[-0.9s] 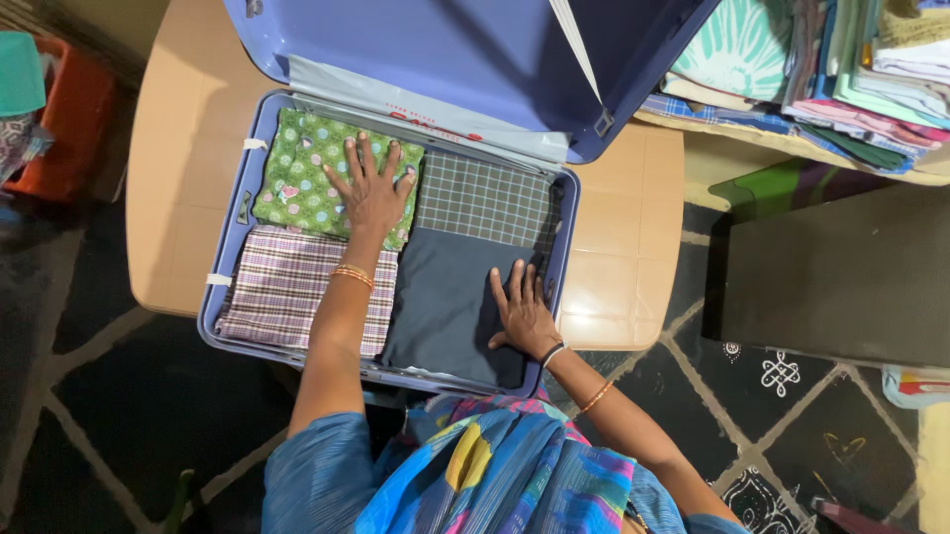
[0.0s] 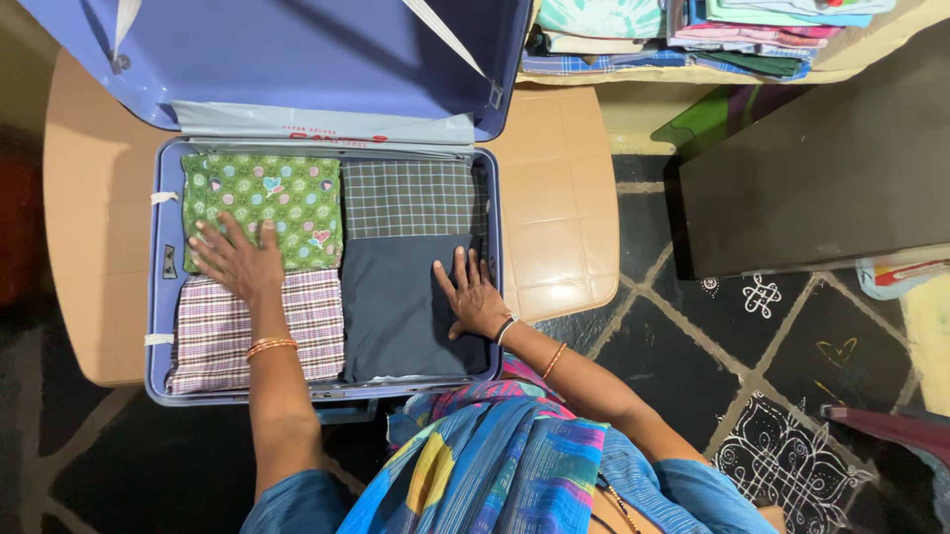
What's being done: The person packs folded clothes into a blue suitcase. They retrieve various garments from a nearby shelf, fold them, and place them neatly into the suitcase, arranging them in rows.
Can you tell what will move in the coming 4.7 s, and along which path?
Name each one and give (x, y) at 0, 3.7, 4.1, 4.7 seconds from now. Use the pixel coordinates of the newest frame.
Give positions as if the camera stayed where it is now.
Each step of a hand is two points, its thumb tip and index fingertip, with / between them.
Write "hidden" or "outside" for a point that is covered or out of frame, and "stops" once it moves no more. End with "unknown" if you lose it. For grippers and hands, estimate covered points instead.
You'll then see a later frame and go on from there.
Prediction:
left hand: (264, 222)/(219, 212) (431, 231)/(415, 206) stops
right hand: (452, 340)/(438, 261) outside unknown

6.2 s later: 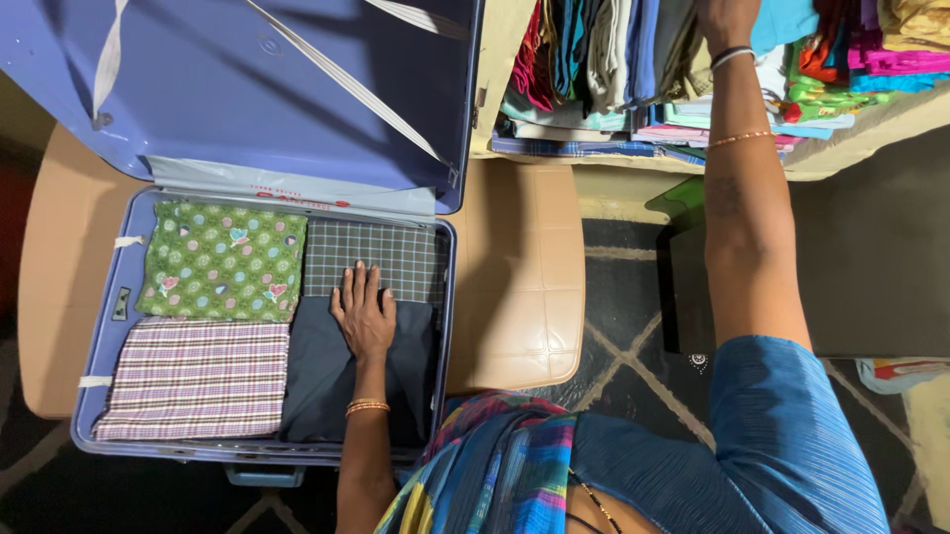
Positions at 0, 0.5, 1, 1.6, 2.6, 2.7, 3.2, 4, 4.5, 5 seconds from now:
pale yellow folded cloth: (713, 56) (706, 68) (692, 74) (695, 15) (708, 89) (703, 93) (643, 156) (601, 237) (557, 262) (529, 278)
periwinkle blue folded cloth: (643, 52) (643, 52) (643, 52) (658, 24) (659, 58) (659, 57) (635, 92) (558, 209) (500, 260) (515, 255)
white folded cloth: (609, 56) (609, 56) (609, 56) (620, 30) (635, 35) (636, 34) (614, 76) (570, 173) hidden hidden
black, green and teal clothes bundle: (572, 50) (572, 50) (572, 50) (572, 50) (597, 19) (598, 19) (588, 42) (593, 141) (508, 197) (504, 193)
left hand: (387, 291)/(374, 267) (384, 271)/(373, 247) (497, 409)/(507, 379) (644, 110)/(668, 61) (641, 93)/(616, 16) (639, 101)/(615, 29) (609, 145)/(545, 86) (549, 224)/(515, 190) (519, 291)/(478, 270) (487, 294)/(494, 278)

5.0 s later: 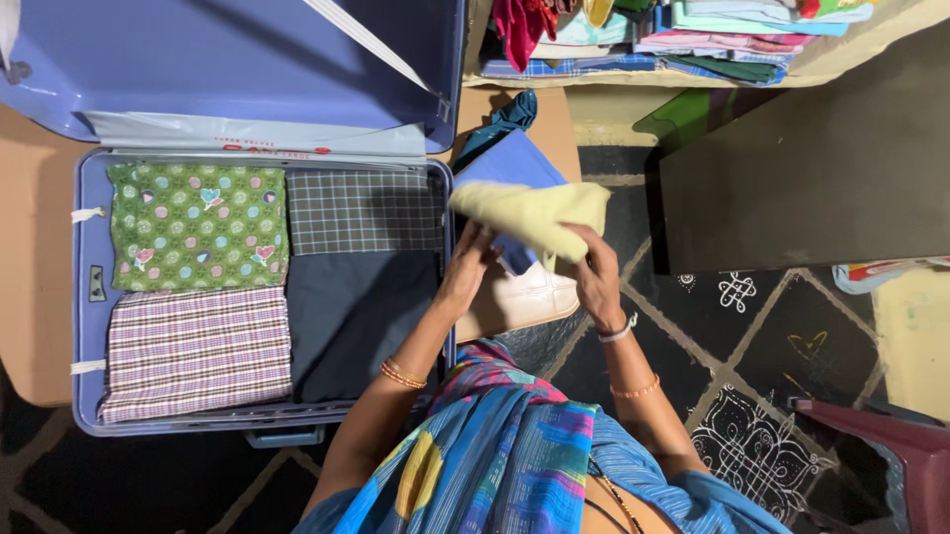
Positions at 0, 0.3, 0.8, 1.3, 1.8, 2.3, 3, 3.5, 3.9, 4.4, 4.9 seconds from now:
pale yellow folded cloth: (531, 214) (516, 277) (407, 282) (376, 267) (396, 246) (392, 214) (393, 210) (388, 213) (380, 217) stops
left hand: (487, 235)/(493, 218) (472, 287)/(448, 203) (376, 264)/(381, 241) (372, 291)/(359, 248) (384, 269)/(378, 242) (387, 252)/(352, 214) (411, 226)/(403, 190) (426, 218)/(416, 178) (400, 200)/(390, 165) (410, 205)/(393, 169) (397, 213)/(391, 174)
right hand: (571, 250)/(563, 232) (576, 271)/(564, 256) (465, 278)/(468, 229) (427, 262)/(432, 220) (440, 238)/(445, 203) (425, 248)/(427, 199) (417, 217)/(418, 172) (465, 217)/(459, 193) (417, 266)/(415, 189) (420, 263)/(424, 204) (411, 208)/(431, 168)

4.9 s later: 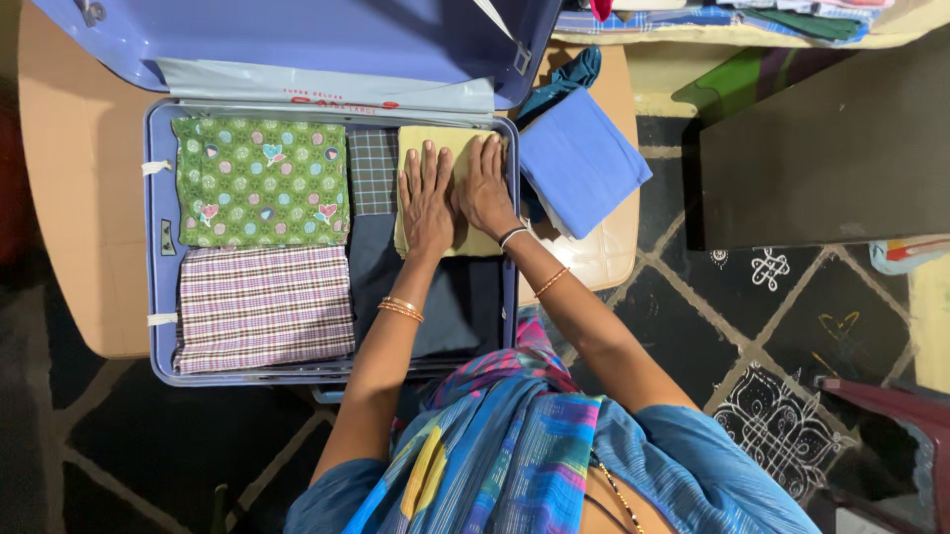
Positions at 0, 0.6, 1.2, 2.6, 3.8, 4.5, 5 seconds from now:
periwinkle blue folded cloth: (583, 162) (583, 162) (583, 162) (589, 161) (471, 265) (333, 186) (331, 193)
left hand: (448, 191)/(444, 150) (453, 197)/(439, 159) (450, 194)/(435, 154) (460, 191)/(446, 151) (445, 279)/(449, 255) (307, 197)/(285, 176) (303, 195)/(266, 167)
right hand: (460, 185)/(483, 145) (467, 239)/(469, 204) (465, 246)/(457, 215) (567, 186)/(573, 158) (505, 270)/(511, 222) (371, 206)/(389, 160) (374, 225)/(393, 163)

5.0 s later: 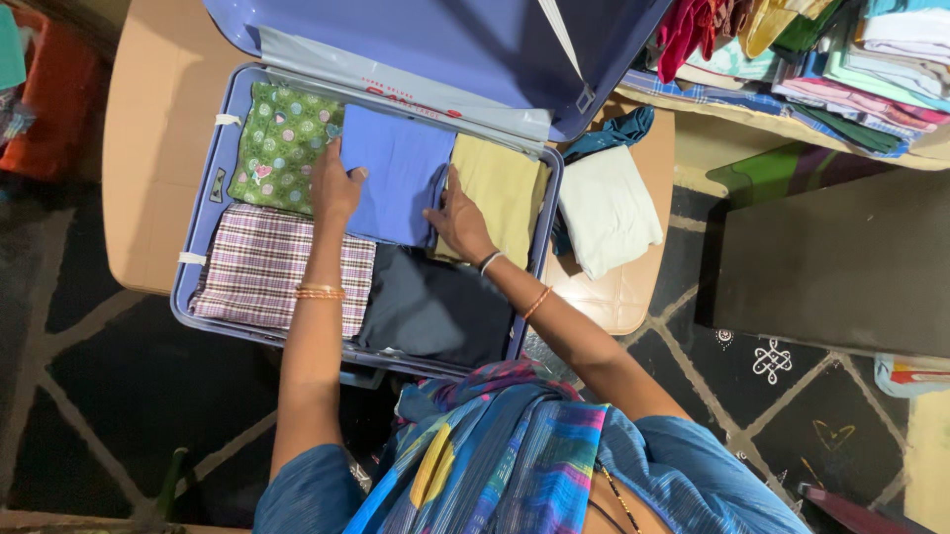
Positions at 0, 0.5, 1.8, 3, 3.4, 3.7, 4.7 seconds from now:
white folded cloth: (609, 209) (609, 209) (609, 209) (609, 209) (609, 195) (610, 195) (619, 191)
left hand: (364, 172)/(338, 138) (414, 177)/(397, 142) (452, 185)/(441, 148) stops
right hand: (424, 214)/(455, 162) (404, 237)/(422, 177) (443, 213)/(471, 166) (575, 235)/(587, 198) (604, 237)/(616, 195) (579, 241)/(588, 206) (596, 234)/(603, 200)

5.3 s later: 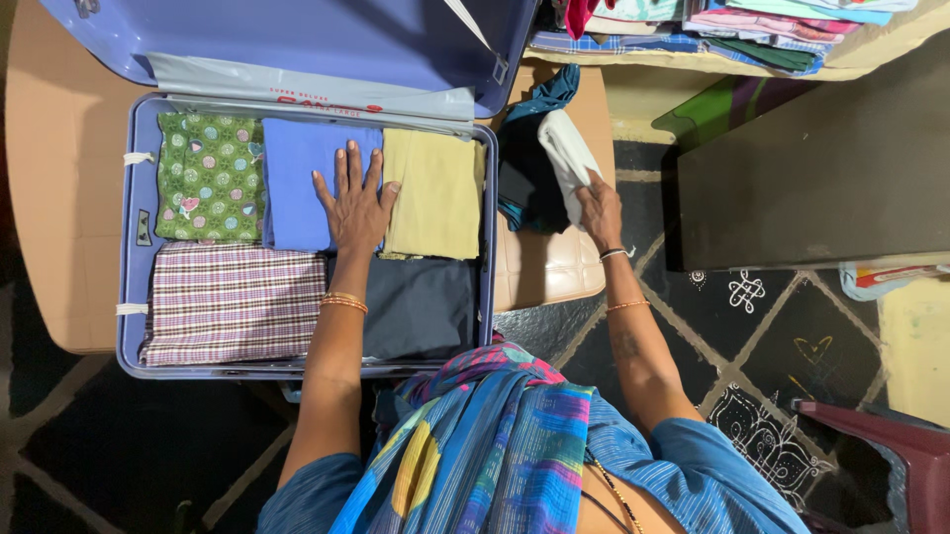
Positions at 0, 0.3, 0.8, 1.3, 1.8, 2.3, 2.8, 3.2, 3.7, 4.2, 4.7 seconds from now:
white folded cloth: (572, 163) (602, 163) (489, 186) (277, 181) (202, 194) (204, 179) (194, 177) stops
left hand: (396, 183)/(376, 150) (397, 185)/(377, 156) (458, 218)/(454, 192) (259, 218)/(252, 185) (181, 216)/(166, 186) (181, 187)/(153, 154) (247, 154)/(190, 123) (251, 155)/(219, 121) (261, 155)/(242, 117) (253, 156)/(252, 125) (227, 165)/(190, 138)
right hand: (582, 189)/(584, 166) (623, 189)/(621, 171) (540, 214)/(529, 183) (390, 250)/(376, 212) (362, 255)/(347, 241) (359, 247)/(346, 236) (323, 222)/(304, 173) (326, 233)/(304, 186) (331, 240)/(306, 194) (363, 196)/(380, 135) (364, 194)/(382, 135)

